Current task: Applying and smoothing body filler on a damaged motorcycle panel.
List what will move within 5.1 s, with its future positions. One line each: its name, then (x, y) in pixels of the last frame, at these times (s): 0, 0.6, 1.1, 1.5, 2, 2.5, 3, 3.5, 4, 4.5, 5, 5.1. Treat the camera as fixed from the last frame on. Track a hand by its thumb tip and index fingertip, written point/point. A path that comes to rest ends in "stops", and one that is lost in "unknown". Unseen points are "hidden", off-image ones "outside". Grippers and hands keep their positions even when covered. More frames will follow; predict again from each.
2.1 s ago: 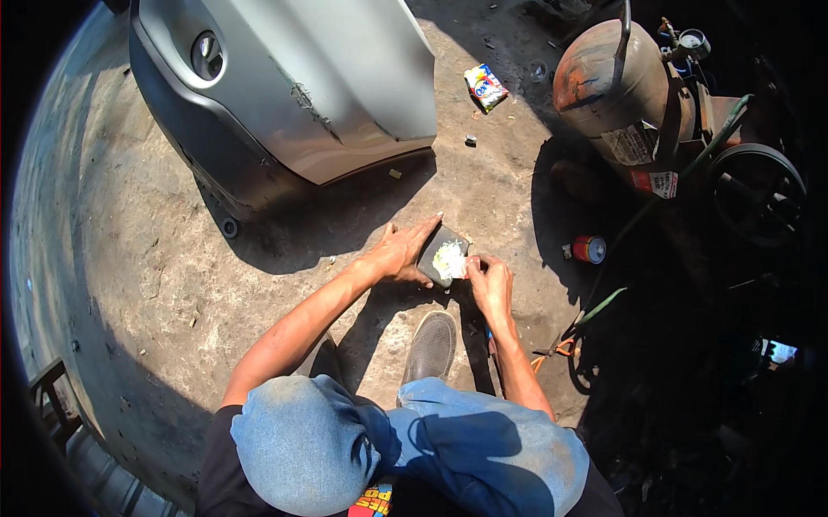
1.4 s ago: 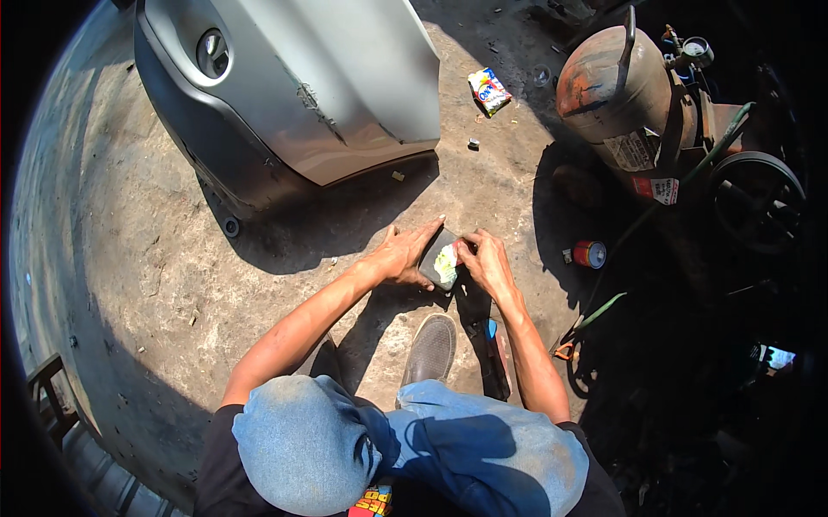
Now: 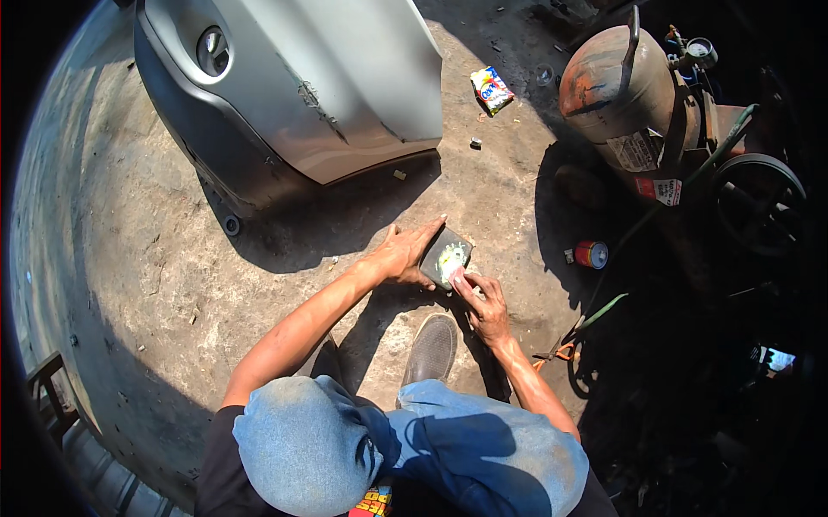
small red filler spreader: (457, 274) (454, 261) (461, 253) (458, 270) (462, 250) (457, 252) (458, 284) (464, 244) (453, 261) (454, 259) (464, 258) (466, 254)
right hand: (471, 306)/(456, 281) (465, 267)/(459, 253) (474, 247)/(470, 244) (469, 286)/(461, 263) (475, 243)/(471, 241) (465, 253)/(461, 242) (473, 308)/(461, 289) (474, 238)/(472, 235) (464, 284)/(453, 261) (468, 273)/(458, 251) (478, 254)/(474, 250) (476, 247)/(475, 244)

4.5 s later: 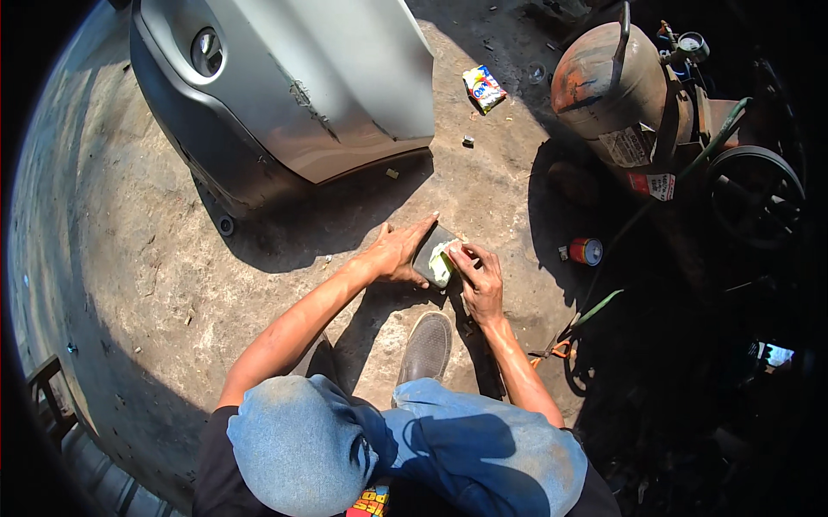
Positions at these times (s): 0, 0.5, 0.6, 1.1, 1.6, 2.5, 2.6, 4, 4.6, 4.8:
right hand: (463, 271)/(453, 249) (472, 252)/(468, 248) (471, 245)/(470, 242) (463, 250)/(460, 244) (462, 296)/(448, 274) (468, 259)/(466, 254) (467, 262)/(465, 257) (454, 236)/(454, 230) (458, 246)/(457, 238) (463, 260)/(464, 255)

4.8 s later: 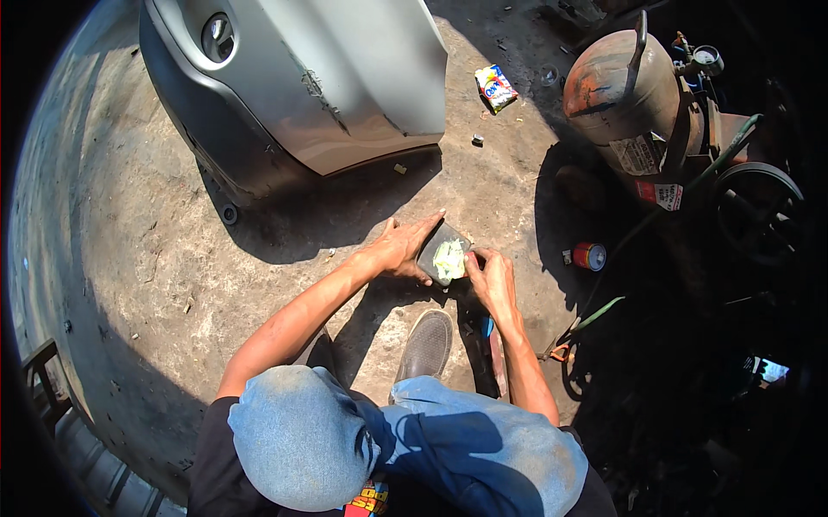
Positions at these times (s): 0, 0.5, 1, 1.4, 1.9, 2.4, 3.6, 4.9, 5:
dark square mixing board with filler: (444, 255) (445, 254) (446, 252) (445, 252) (444, 253) (444, 254) (439, 255) (566, 249) (566, 249)
small red filler spreader: (462, 262) (457, 259) (457, 266) (455, 264) (459, 271) (477, 262) (458, 249) (578, 249) (575, 250)
right hand: (469, 260)/(470, 255) (466, 254)/(466, 252) (466, 283)/(459, 260) (465, 292)/(455, 270) (471, 301)/(461, 275) (488, 260)/(488, 258) (460, 248)/(461, 238) (587, 257)/(585, 255) (581, 259)/(582, 256)

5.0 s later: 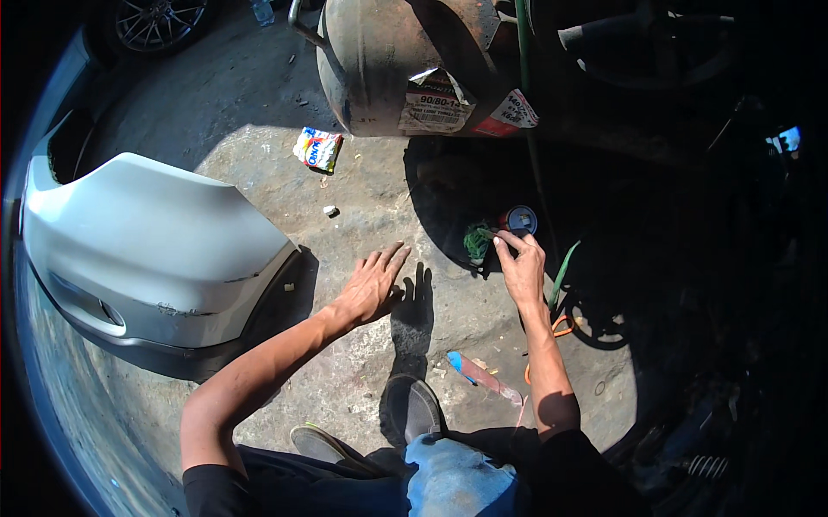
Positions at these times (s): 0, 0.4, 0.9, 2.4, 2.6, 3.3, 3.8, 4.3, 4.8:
small red filler spreader: (490, 234) (490, 235) (490, 253) (288, 286) (295, 283) (270, 278) (267, 278) stops
left hand: (400, 293)/(405, 248) (290, 386)/(297, 373) (253, 415)/(256, 400) (244, 423)/(246, 413) (249, 429)/(252, 418) (277, 450)/(276, 443) (282, 442)/(277, 436) stops
right hand: (502, 239)/(505, 232) (495, 250)/(493, 238) (497, 262)/(491, 245) (302, 286)/(299, 280) (307, 286)/(301, 280) (272, 292)/(278, 276) (266, 294)/(271, 275) stops

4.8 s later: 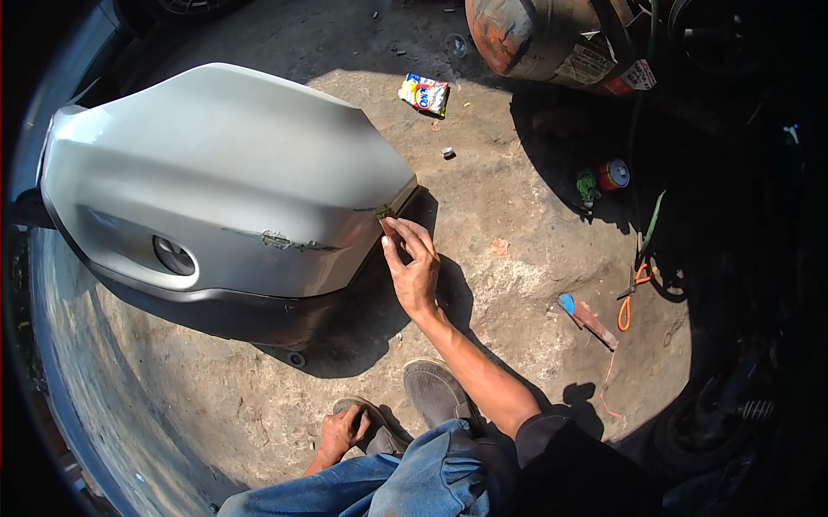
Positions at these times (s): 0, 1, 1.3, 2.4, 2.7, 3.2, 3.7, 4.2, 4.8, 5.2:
small red filler spreader: (386, 221) (408, 216) (402, 215) (376, 220) (395, 218) (394, 220) (401, 213) (394, 215) (390, 216) (399, 214)
right hand: (387, 237)/(392, 218) (418, 208)/(411, 211) (411, 207)/(404, 215) (382, 221)/(379, 220) (401, 214)/(396, 215) (407, 226)/(399, 220) (403, 228)/(410, 208) (389, 229)/(403, 207) (389, 237)/(398, 212) (396, 227)/(404, 211)

